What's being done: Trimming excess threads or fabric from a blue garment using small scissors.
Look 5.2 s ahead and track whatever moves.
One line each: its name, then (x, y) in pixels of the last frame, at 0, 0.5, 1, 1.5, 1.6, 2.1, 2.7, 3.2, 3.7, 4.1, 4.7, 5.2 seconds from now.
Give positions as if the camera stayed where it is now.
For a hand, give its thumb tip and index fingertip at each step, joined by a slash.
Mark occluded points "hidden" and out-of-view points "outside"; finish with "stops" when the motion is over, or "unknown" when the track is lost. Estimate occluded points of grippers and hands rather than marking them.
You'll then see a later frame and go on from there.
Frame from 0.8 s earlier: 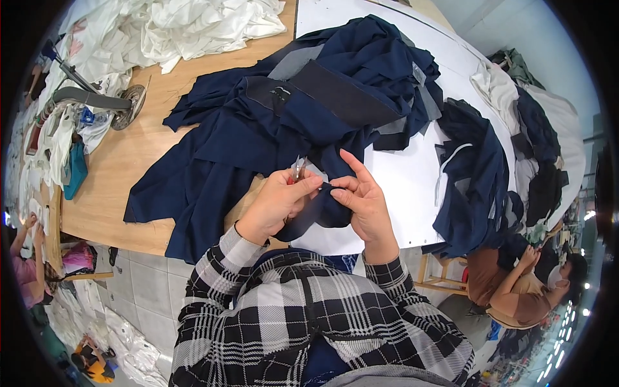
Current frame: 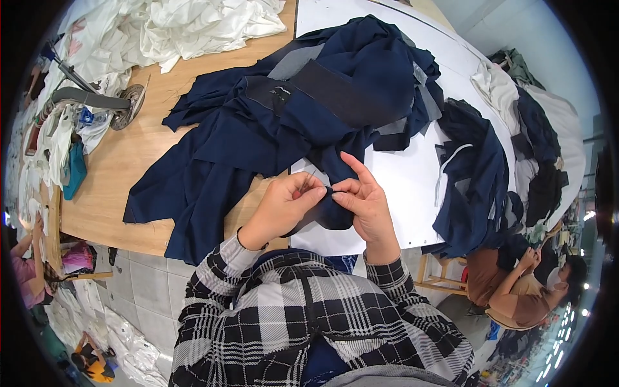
small thread snips: (302, 189) (291, 171) (314, 195) (320, 194) (320, 194) (321, 194) (308, 189) (300, 195) (301, 168) (287, 179) (306, 211) (326, 211)
left hand: (322, 190)/(320, 191) (310, 179)/(310, 183) (323, 211)/(317, 180) (328, 207)/(318, 184) (329, 208)/(318, 185) (328, 208)/(317, 186) (326, 191)/(325, 190) (324, 197)/(325, 190) (321, 180)/(320, 185) (315, 190)/(316, 169) (302, 205)/(314, 191) (329, 203)/(330, 189)

